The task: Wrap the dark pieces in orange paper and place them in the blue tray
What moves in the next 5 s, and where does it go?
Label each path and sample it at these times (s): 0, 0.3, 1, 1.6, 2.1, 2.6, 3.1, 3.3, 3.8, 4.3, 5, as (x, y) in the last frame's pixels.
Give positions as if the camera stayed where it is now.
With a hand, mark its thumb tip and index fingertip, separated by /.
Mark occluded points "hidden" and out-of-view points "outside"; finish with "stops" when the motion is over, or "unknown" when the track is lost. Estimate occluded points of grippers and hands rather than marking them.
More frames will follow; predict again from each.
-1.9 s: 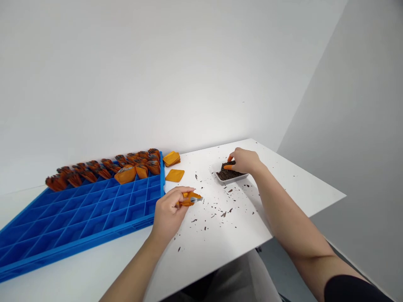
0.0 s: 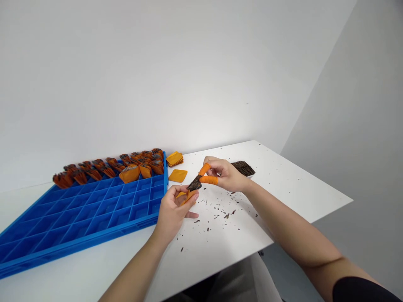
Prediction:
orange paper pouch: (187, 196) (188, 196) (184, 198) (184, 197) (184, 197) (170, 164) (136, 170) (137, 170) (149, 167) (152, 170) (151, 170)
dark flat piece: (195, 184) (196, 185) (188, 191) hidden hidden hidden hidden hidden hidden hidden hidden
left hand: (199, 193)/(187, 193) (199, 194)/(186, 192) (198, 193)/(188, 192) (197, 195)/(191, 190) (195, 195)/(191, 194) (199, 199)/(191, 195) (195, 208)/(193, 202) stops
right hand: (202, 180)/(201, 178) (203, 180)/(202, 179) (195, 197)/(198, 190) (191, 195)/(198, 193) (188, 196)/(186, 180) (174, 160)/(183, 161) (135, 168)/(136, 168) (141, 167)/(142, 166) (154, 162)/(153, 160) (150, 166)/(152, 164) (153, 164)/(154, 165)

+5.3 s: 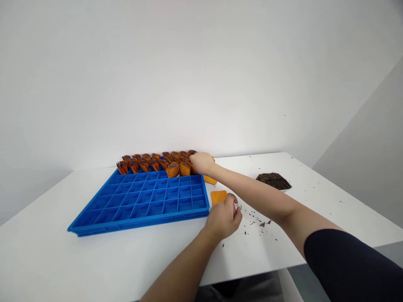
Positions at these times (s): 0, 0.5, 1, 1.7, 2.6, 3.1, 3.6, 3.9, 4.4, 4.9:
orange paper pouch: (219, 197) (219, 197) (219, 197) (219, 197) (219, 197) (219, 197) (219, 197) (221, 199) (226, 202) (227, 193)
left hand: (238, 209)/(237, 204) (238, 209)/(237, 204) (237, 209)/(236, 204) (236, 207)/(235, 202) (235, 205)/(233, 196) (238, 204)/(235, 197) (242, 208)/(242, 203) (238, 199)/(237, 201) (226, 206)/(228, 201) (223, 195)/(222, 201)
right hand: (195, 164)/(195, 163) (193, 165)/(194, 164) (193, 165)/(195, 164) (195, 166)/(194, 168) (214, 169)/(216, 170) (230, 197)/(226, 194) (228, 199)/(230, 200) (228, 199)/(228, 199) (227, 196)/(228, 197) (230, 187)/(228, 189)

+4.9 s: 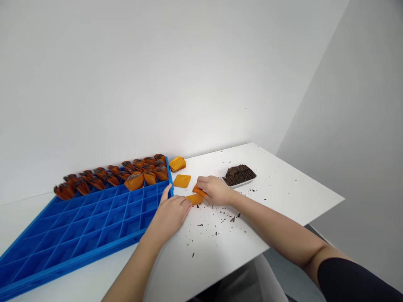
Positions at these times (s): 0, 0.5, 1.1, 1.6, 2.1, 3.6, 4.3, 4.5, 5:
orange paper pouch: (195, 199) (189, 187) (190, 192) (190, 194) (186, 198) (185, 203) (183, 202) (184, 202) (191, 202)
left hand: (190, 203)/(190, 209) (180, 191)/(182, 192) (188, 195)/(187, 198) (187, 197)/(181, 203) (134, 188)/(126, 175) (135, 191)/(127, 183) (189, 202)/(193, 196) (189, 203)/(194, 198) (187, 205)/(189, 206)
right hand: (198, 191)/(197, 193) (197, 190)/(201, 186) (196, 190)/(200, 188) (195, 194)/(198, 191) (195, 197)/(197, 194) (198, 201)/(202, 200) (190, 207)/(203, 199) (191, 206)/(205, 197) (192, 201)/(201, 195)

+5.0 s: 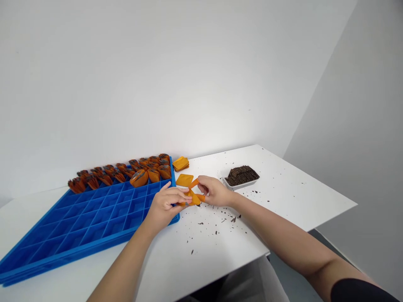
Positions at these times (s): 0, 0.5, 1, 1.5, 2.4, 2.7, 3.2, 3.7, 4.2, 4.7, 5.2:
orange paper pouch: (192, 199) (186, 195) (181, 194) (174, 190) (181, 192) (181, 194) (182, 195) (182, 195) (182, 193) (183, 192) (177, 192)
dark flat piece: hidden hidden hidden hidden (195, 176) (190, 182) (188, 184) (187, 183) (188, 184) (188, 184) hidden
left hand: (188, 201)/(190, 202) (183, 194)/(181, 204) (183, 192)/(180, 197) (182, 188)/(178, 190) (190, 190)/(183, 191) (191, 192)/(182, 191) (192, 193)/(182, 190) (191, 195)/(181, 191) (190, 195)/(184, 190) (191, 195)/(188, 189) (189, 192)/(182, 189)
right hand: (193, 197)/(202, 192) (214, 165)/(218, 163) (229, 172)/(234, 162) (233, 170)/(236, 161) (202, 172)/(203, 171) (197, 178)/(198, 177) (196, 180)/(197, 178) (195, 179)/(197, 177) (195, 181)/(198, 180) (196, 183)/(198, 182) (189, 187)/(188, 186)

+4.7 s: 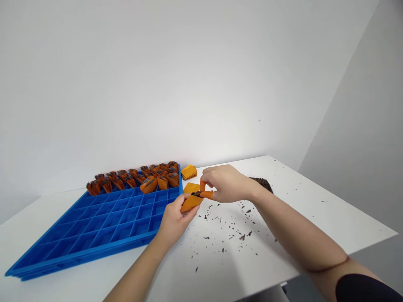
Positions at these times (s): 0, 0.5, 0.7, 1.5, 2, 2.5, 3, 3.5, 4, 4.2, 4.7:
orange paper pouch: (191, 202) (185, 201) (185, 201) (183, 200) (182, 201) (181, 201) (184, 201) (188, 183) (158, 181) (159, 182) (159, 185)
dark flat piece: (196, 194) hidden hidden hidden (184, 194) hidden hidden hidden hidden hidden hidden
left hand: (198, 206)/(196, 199) (196, 202)/(190, 198) (196, 201)/(189, 197) (193, 201)/(187, 197) (191, 202)/(186, 197) (190, 201)/(185, 197) (190, 201)/(185, 199) (191, 202)/(187, 201) (198, 213)/(190, 223) (199, 215)/(191, 224) (199, 217)/(194, 224)
right hand: (203, 193)/(206, 193) (197, 197)/(195, 196) (195, 197)/(193, 194) (192, 200)/(193, 193) (192, 201)/(193, 197) (190, 198)/(190, 198) (187, 196)/(187, 188) (201, 173)/(198, 177) (161, 177)/(163, 176) (160, 180)/(162, 175) (160, 179)/(158, 176)

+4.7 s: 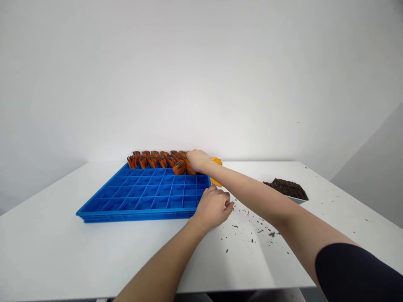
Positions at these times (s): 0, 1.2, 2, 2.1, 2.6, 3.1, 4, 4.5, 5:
left hand: (231, 203)/(226, 208) (231, 204)/(226, 209) (191, 181)/(195, 179) (190, 182)/(194, 177) (194, 177)/(197, 173) (195, 177)/(193, 173) (195, 176)/(194, 168) (196, 176)/(194, 170) (222, 183)/(224, 183)
right hand: (193, 162)/(190, 160) (192, 168)/(189, 164) (194, 167)/(193, 164) (194, 168)/(192, 165) (196, 164)/(194, 161) (192, 164)/(193, 162) (236, 165)/(237, 169) (261, 169)/(255, 169) (245, 181)/(241, 181)

